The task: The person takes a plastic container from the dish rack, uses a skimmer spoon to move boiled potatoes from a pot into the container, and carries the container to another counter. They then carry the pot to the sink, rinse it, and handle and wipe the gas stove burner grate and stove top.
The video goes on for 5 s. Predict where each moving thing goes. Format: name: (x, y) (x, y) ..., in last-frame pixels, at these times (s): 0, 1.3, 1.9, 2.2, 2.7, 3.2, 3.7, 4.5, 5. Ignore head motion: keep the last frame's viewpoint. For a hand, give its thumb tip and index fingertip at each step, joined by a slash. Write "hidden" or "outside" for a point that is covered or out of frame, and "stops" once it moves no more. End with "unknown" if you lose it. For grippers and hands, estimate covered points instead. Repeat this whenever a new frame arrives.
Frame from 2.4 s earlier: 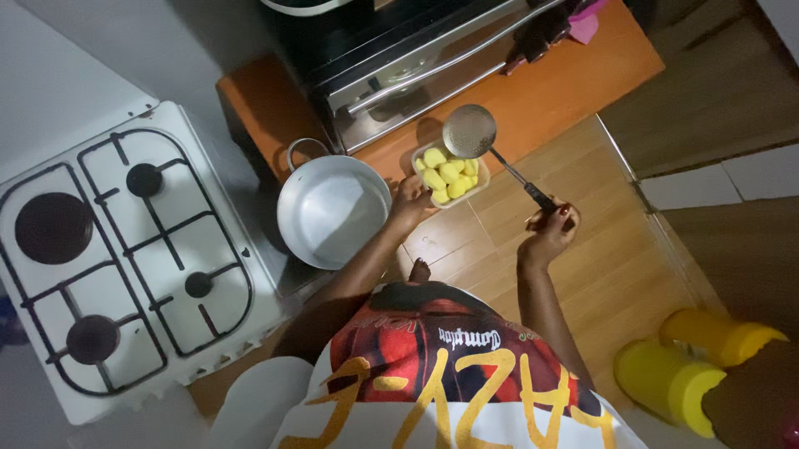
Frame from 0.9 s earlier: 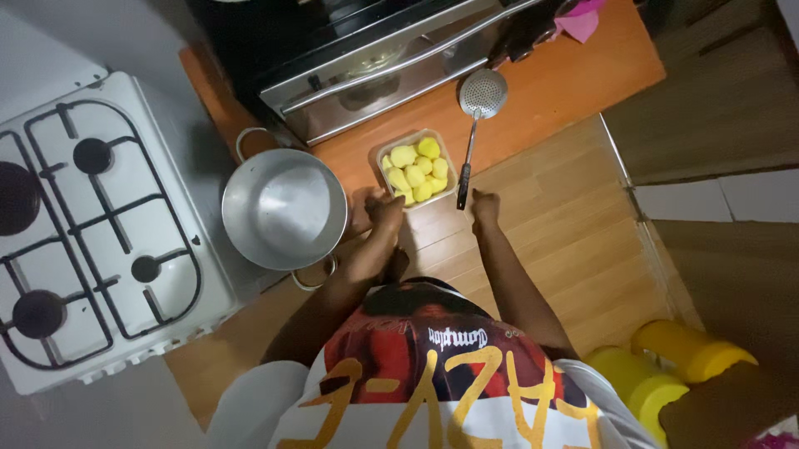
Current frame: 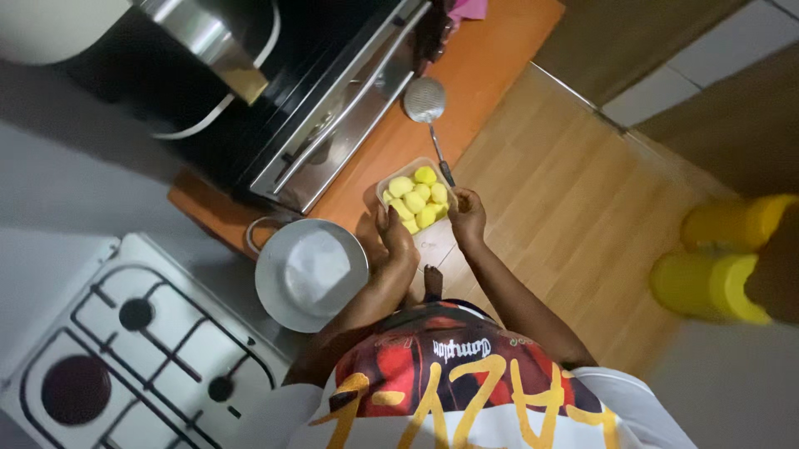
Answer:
square plastic container of potatoes: (417, 196) (660, 403) outside outside outside outside outside outside outside
left hand: (392, 208)/(384, 200) (659, 417)/(644, 380) outside outside outside outside outside outside outside
right hand: (448, 202)/(453, 190) outside outside outside outside outside outside outside outside

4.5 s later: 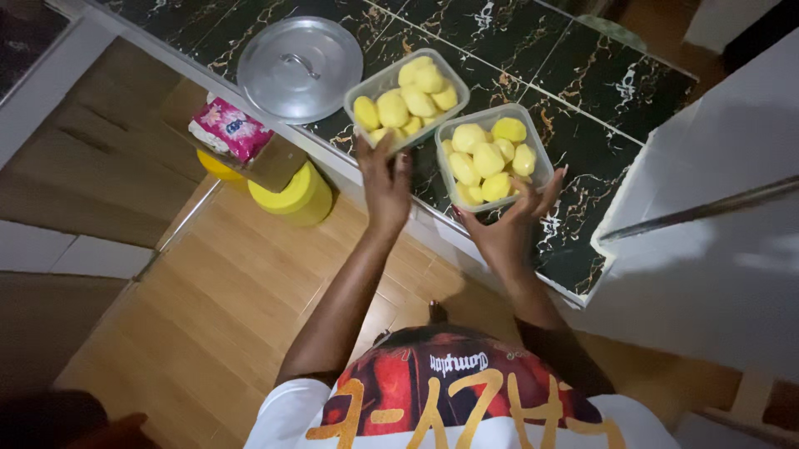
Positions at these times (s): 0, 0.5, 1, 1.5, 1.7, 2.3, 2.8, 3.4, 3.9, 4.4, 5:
square plastic container of potatoes: (492, 157) (490, 140) (487, 140) (487, 140) (487, 140) hidden hidden hidden hidden hidden hidden
rectangular plastic container of potatoes: (406, 101) (413, 92) (416, 87) (416, 87) (416, 87) hidden hidden hidden hidden hidden hidden
left hand: (403, 154)/(388, 131) (433, 156)/(411, 128) (408, 201)/(391, 181) (335, 334)/(336, 318) (291, 419)/(290, 403) outside outside outside outside outside outside
right hand: (459, 211)/(518, 175) (479, 200)/(523, 147) (442, 223)/(481, 180) (346, 347)/(326, 328) (300, 429)/(275, 422) outside outside outside outside outside outside

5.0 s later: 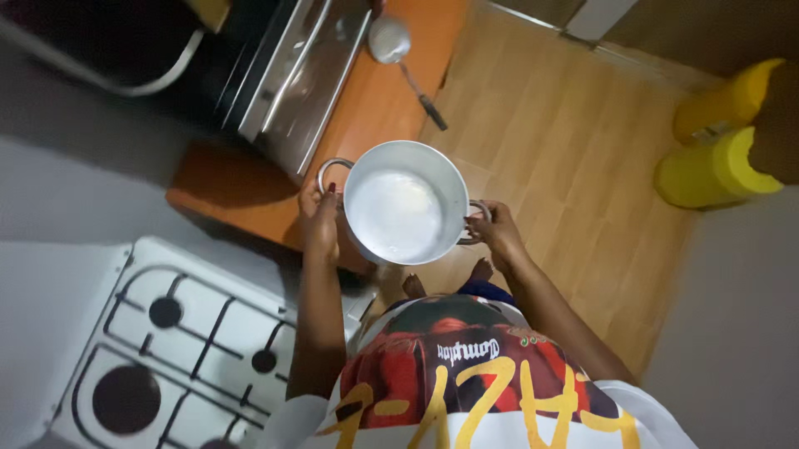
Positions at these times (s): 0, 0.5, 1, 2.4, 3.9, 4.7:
aluminium pot with two handles: (404, 202) (532, 167) (644, 113) outside outside outside
left hand: (332, 189)/(322, 178) (488, 141)/(478, 141) (618, 67)/(600, 67) outside outside outside
right hand: (475, 222)/(478, 205) (626, 170)/(636, 162) (772, 109)/(778, 99) outside outside outside

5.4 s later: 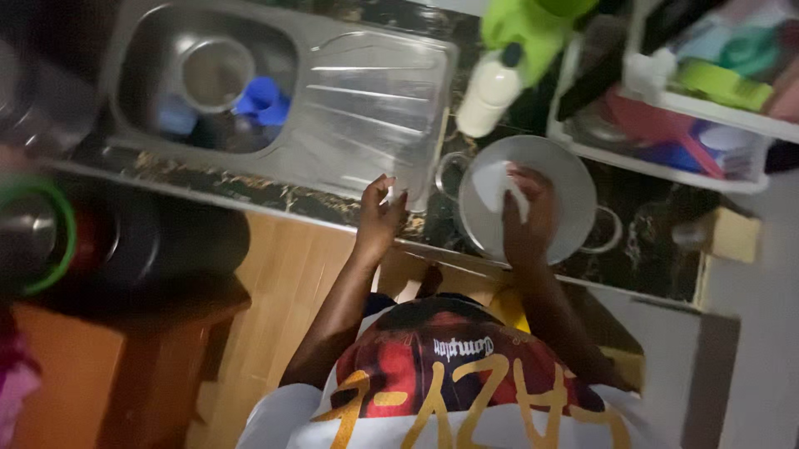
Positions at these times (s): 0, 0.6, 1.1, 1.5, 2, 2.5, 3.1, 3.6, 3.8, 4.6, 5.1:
stack of metal bowls and pots: (40, 100) (40, 100) (40, 100) (40, 100) (40, 100) (18, 57) (66, 104) (57, 161) (31, 191) outside (13, 216)
left hand: (401, 199)/(389, 180) (228, 263)/(216, 251) (126, 330)/(115, 324) (75, 297)/(64, 288) (84, 153)/(101, 162) (25, 143)/(34, 134) (20, 199)/(25, 189) outside outside outside outside
right hand: (514, 200)/(514, 185) (285, 245)/(260, 231) (136, 292)/(103, 287) (48, 232)/(30, 227) (7, 95)/(5, 88) (27, 50)/(39, 51) outside/(3, 52) outside/(8, 122) outside outside outside

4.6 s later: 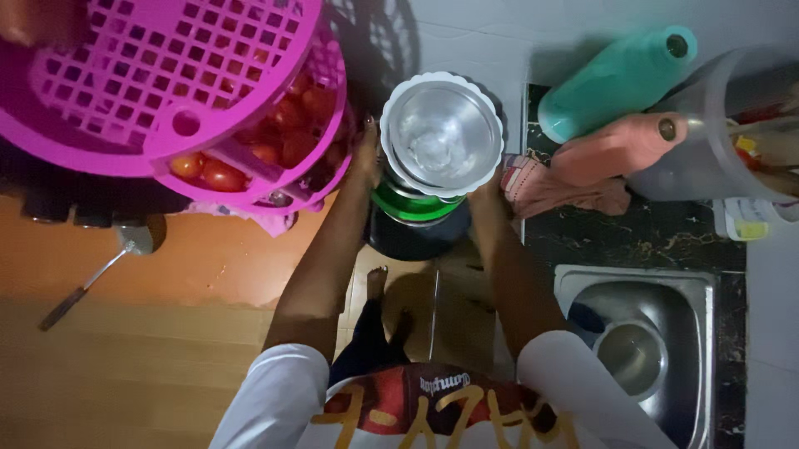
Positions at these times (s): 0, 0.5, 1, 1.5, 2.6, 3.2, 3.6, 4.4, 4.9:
stack of metal bowls and pots: (441, 136) (433, 139) (433, 157) (428, 143) (429, 130) (438, 122) (438, 122) (438, 122) hidden
left hand: (368, 116)/(392, 115) (364, 120)/(390, 115) (360, 140)/(379, 133) (392, 136)/(383, 137) (400, 173)/(390, 183) (362, 300)/(371, 300) (285, 356)/(293, 352) outside outside
right hand: (479, 129)/(465, 122) (481, 131)/(464, 123) (496, 162)/(478, 151) (478, 148)/(480, 146) (481, 162)/(496, 157) (382, 285)/(383, 270) (277, 366)/(271, 359) outside outside

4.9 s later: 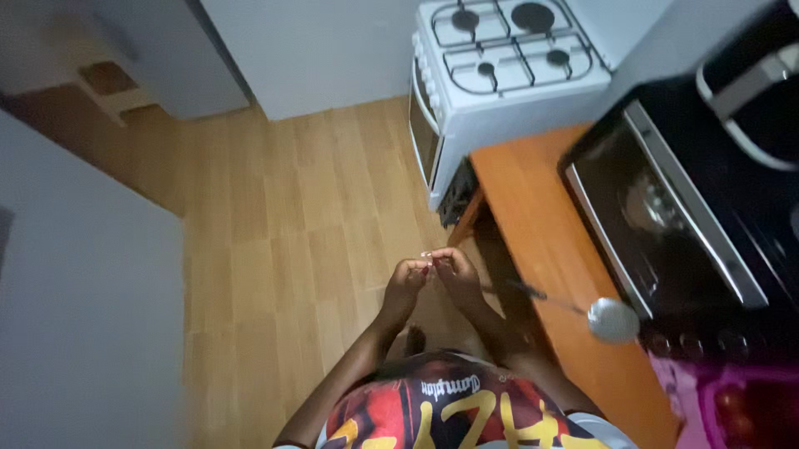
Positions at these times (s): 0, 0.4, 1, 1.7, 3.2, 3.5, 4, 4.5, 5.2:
black stove burner grate: (524, 67) (524, 67) (524, 67) (524, 67) (529, 57) (532, 45) (528, 41) (503, 82) (404, 199)
left hand: (422, 267)/(426, 268) (403, 192)/(409, 193) (367, 95)/(373, 98) (420, 30)/(423, 33) (469, 46)/(469, 48) (468, 24)/(468, 27) (463, 5)/(460, 14) (433, 29)/(430, 38) (332, 115)/(345, 127)
right hand: (438, 261)/(435, 257) (415, 184)/(413, 175) (399, 95)/(397, 95) (485, 57)/(483, 62) (502, 37)/(503, 43) (507, 21)/(499, 31) (496, 10)/(486, 17) (461, 51)/(448, 55) (358, 160)/(350, 160)

